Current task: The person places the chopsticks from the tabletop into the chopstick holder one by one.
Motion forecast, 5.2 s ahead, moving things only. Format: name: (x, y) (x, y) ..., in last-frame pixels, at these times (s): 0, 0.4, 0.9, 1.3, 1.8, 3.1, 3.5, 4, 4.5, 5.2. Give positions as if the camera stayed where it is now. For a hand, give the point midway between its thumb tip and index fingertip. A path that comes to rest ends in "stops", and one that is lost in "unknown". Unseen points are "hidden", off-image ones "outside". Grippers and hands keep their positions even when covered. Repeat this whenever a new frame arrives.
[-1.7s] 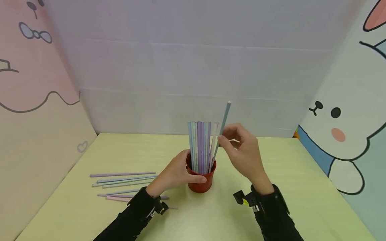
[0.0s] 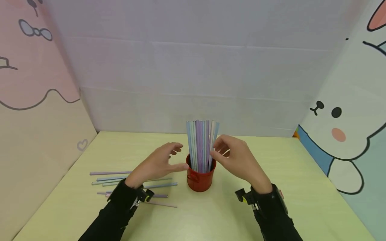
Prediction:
purple straw-like chopstick: (122, 173) (122, 173) (122, 173) (124, 172) (135, 163) (208, 176) (209, 176) (211, 151) (236, 132) (211, 148)
left hand: (184, 157) (142, 162) (110, 174) (109, 174) (115, 168) (187, 176) (191, 176) (183, 145) (199, 162) (201, 164)
right hand: (212, 152) (206, 159) (195, 180) (192, 186) (194, 179) (199, 177) (200, 177) (215, 157) (231, 138) (208, 153)

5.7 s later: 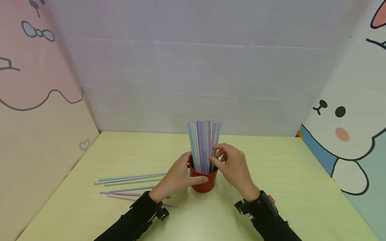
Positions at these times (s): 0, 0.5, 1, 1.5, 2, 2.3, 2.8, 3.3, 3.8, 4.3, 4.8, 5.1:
blue straw-like chopstick: (132, 177) (132, 177) (132, 177) (132, 177) (134, 175) (137, 174) (157, 180) (182, 182) (210, 181) (214, 179) (209, 165) (216, 146)
left hand: (203, 165) (197, 163) (152, 163) (118, 179) (115, 177) (115, 175) (128, 177) (158, 179) (183, 180) (189, 179) (184, 146) (193, 156)
right hand: (211, 154) (215, 151) (209, 159) (198, 178) (192, 187) (193, 184) (194, 180) (193, 182) (195, 183) (197, 180) (209, 168) (219, 152)

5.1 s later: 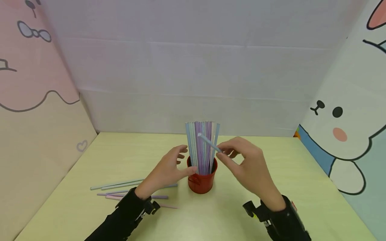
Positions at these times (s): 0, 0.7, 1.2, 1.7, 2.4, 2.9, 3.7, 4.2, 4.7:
blue straw-like chopstick: (214, 147) (229, 141) (218, 147) (215, 148) hidden hidden hidden hidden hidden
pale green straw-like chopstick: (126, 182) (126, 182) (126, 182) (126, 182) (126, 182) (126, 182) (128, 181) (148, 184) (187, 188)
left hand: (192, 157) (200, 166) (200, 166) (199, 166) (149, 164) (121, 179) (118, 184) (130, 184) (162, 187)
right hand: (217, 153) (227, 139) (216, 148) (218, 149) (211, 155) (207, 160) (199, 174) (196, 175) (188, 186)

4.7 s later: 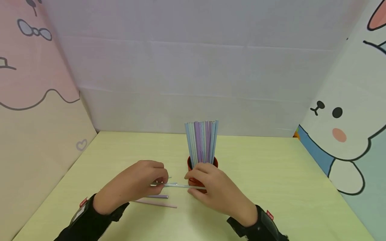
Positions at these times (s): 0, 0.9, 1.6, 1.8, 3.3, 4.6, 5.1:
pale green straw-like chopstick: (186, 187) (202, 183) (202, 162) (209, 151) (211, 150) hidden hidden
pale green straw-like chopstick: (170, 177) (170, 177) (170, 177) (170, 177) (170, 177) (170, 177) (137, 183)
left hand: (161, 186) (186, 185) (186, 155) (194, 161) (201, 166) (130, 182) (124, 187)
right hand: (187, 186) (193, 185) (207, 165) (212, 156) (210, 153) (202, 167) (190, 188)

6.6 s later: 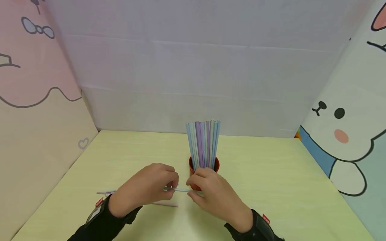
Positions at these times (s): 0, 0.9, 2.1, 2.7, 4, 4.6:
pale green straw-like chopstick: (192, 191) (207, 183) (224, 142) (211, 149) hidden hidden
left hand: (170, 189) (186, 170) (201, 166) (202, 166) (157, 184) (158, 185)
right hand: (188, 191) (197, 186) (219, 146) (208, 153) (209, 159) (207, 162)

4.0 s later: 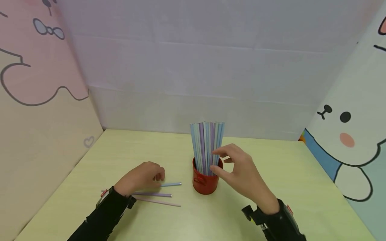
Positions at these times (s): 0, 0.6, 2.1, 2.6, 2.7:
blue straw-like chopstick: (147, 186) (148, 185) (200, 131) (207, 145) (207, 147)
left hand: (160, 183) (161, 184) (197, 122) (205, 140) (205, 141)

